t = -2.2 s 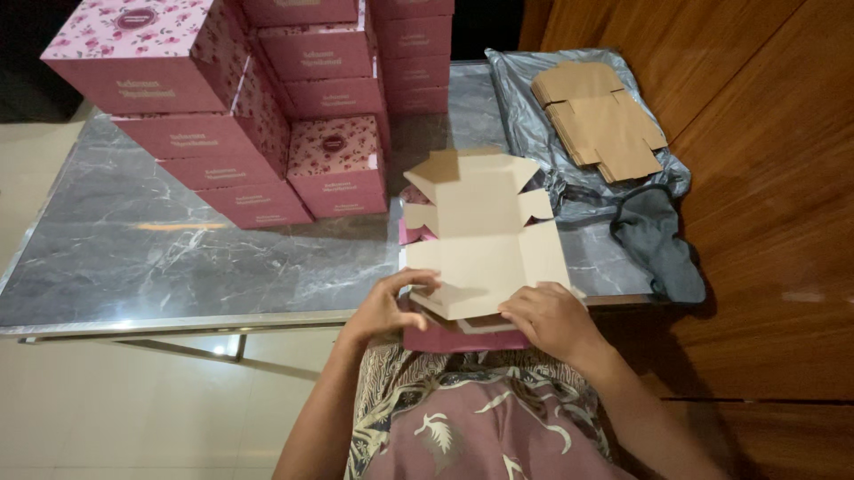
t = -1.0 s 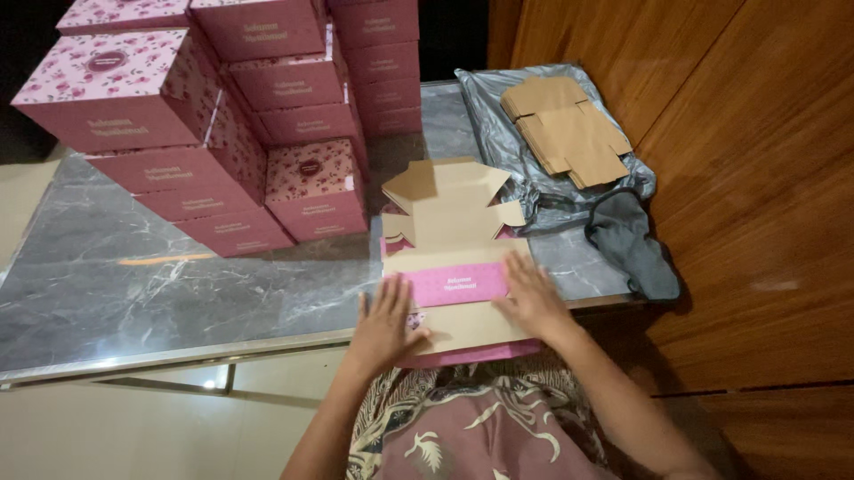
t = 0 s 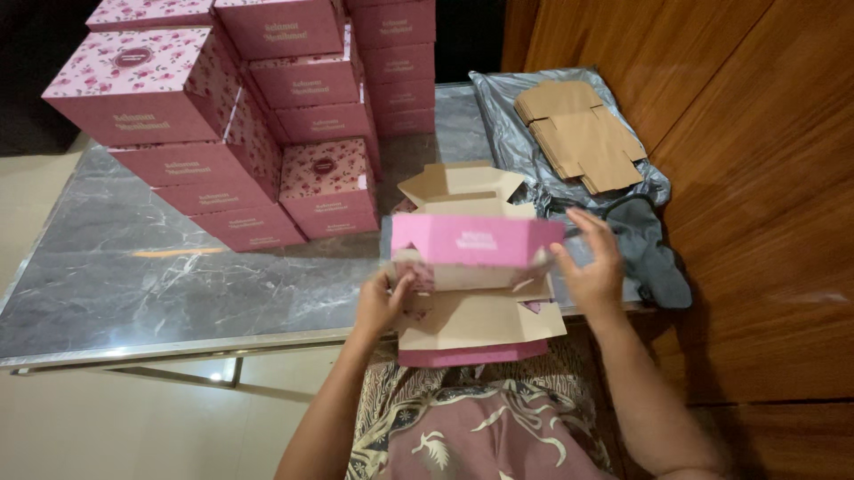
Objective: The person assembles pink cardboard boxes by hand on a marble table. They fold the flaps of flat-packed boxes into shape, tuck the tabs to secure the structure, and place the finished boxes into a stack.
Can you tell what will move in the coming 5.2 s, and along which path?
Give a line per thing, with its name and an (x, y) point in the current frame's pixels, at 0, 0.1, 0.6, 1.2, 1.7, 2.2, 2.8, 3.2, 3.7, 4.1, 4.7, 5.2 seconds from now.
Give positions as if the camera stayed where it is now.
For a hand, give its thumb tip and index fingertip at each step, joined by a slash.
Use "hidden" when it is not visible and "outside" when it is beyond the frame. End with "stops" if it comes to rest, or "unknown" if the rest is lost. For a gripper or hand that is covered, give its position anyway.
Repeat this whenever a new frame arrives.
pink floral cardboard box: (470, 251) (465, 247) (469, 252) (467, 260) (467, 269) (474, 272) (475, 304) (476, 291) (468, 272) (469, 260) (468, 252) (478, 260)
left hand: (411, 278)/(404, 287) (411, 268)/(403, 266) (424, 268)/(393, 242) (416, 310)/(411, 305) (417, 328)/(412, 313) (416, 315)/(433, 295) (417, 313)/(428, 304) (413, 329)/(422, 309) (413, 297)/(425, 290) (392, 265)/(375, 237) (402, 290)/(371, 243) (458, 276)/(443, 242)
right hand: (557, 249)/(570, 219) (543, 249)/(544, 227) (453, 332)/(453, 285) (575, 238)/(568, 223) (471, 206)/(457, 172) (479, 212)/(474, 207) (495, 261)/(468, 246) (485, 198)/(464, 187) (519, 227)/(511, 199) (591, 275)/(584, 256) (570, 285)/(590, 263) (498, 293)/(508, 248)

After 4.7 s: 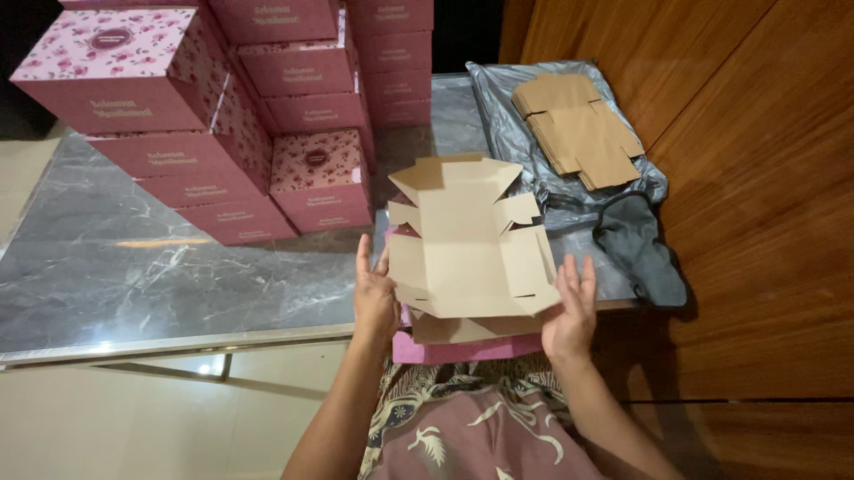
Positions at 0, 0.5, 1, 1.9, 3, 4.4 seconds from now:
pink floral cardboard box: (464, 245) (475, 254) (476, 248) (475, 248) (488, 242) (457, 249)
left hand: (397, 283)/(365, 236) (455, 271)/(439, 236) (446, 264)/(433, 226) (475, 251)/(459, 257) (493, 302)/(486, 298) (487, 254)/(497, 268)
right hand: (566, 279)/(587, 257) (495, 288)/(506, 242) (525, 305)/(532, 289) (513, 302)/(527, 292) (580, 261)/(615, 235) (535, 294)/(529, 276)

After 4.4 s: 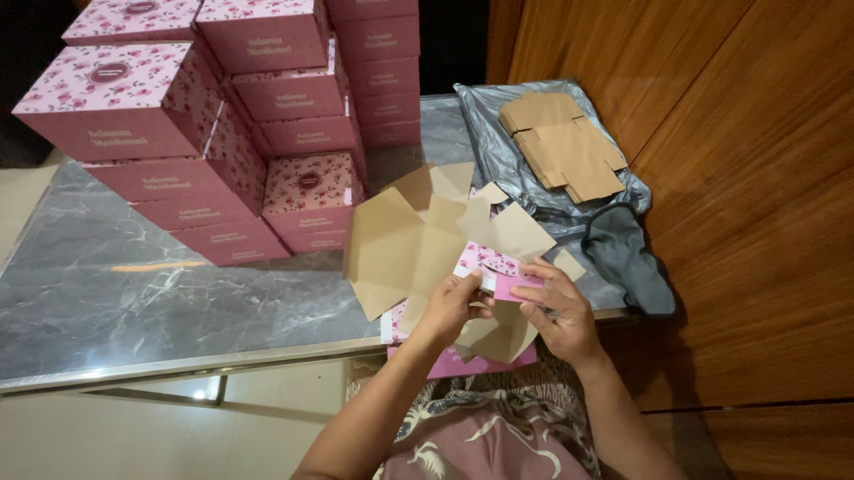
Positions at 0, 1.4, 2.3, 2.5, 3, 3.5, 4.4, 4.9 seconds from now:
pink floral cardboard box: (447, 267) (495, 251) (487, 253) (482, 250) (510, 234) (496, 261) (488, 249) (488, 245)
left hand: (477, 271)/(487, 285) (469, 280)/(465, 276) (483, 290)/(480, 275) (485, 293)/(487, 274) (509, 307)/(499, 288) (436, 260)/(464, 243) (456, 253)/(467, 285) (470, 264)/(493, 271)
right hand: (522, 309)/(516, 291) (535, 264)/(547, 231) (512, 276)/(522, 260) (510, 284)/(517, 270) (516, 294)/(523, 282) (490, 307)/(496, 282) (541, 255)/(528, 247) (514, 262)/(516, 249)

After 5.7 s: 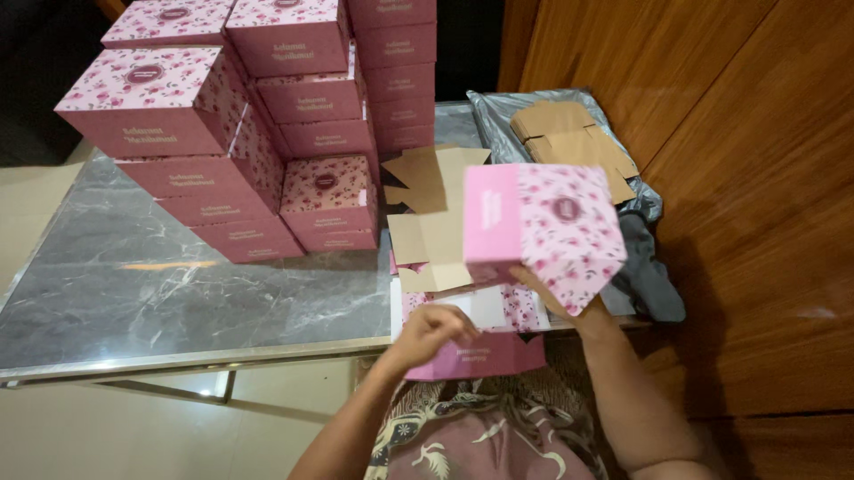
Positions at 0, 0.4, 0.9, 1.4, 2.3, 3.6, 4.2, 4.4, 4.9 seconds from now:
pink floral cardboard box: (534, 227) (474, 282) (476, 285) (478, 292) (473, 288) (463, 286) (451, 277) stops
left hand: (461, 319)/(465, 336) (438, 298)/(409, 241) (438, 294)/(409, 257) (442, 287)/(433, 261) (426, 280)/(429, 276) (440, 312)/(415, 259) (422, 304)/(401, 245) (425, 305)/(405, 245) (425, 290)/(410, 245)
right hand: (526, 272)/(529, 240) (516, 308)/(520, 313) (569, 263)/(552, 247) (531, 294)/(530, 270) (510, 289)/(522, 254) (502, 325)/(518, 311) (500, 315)/(518, 275) (495, 295)/(505, 264) (493, 294)/(498, 270)

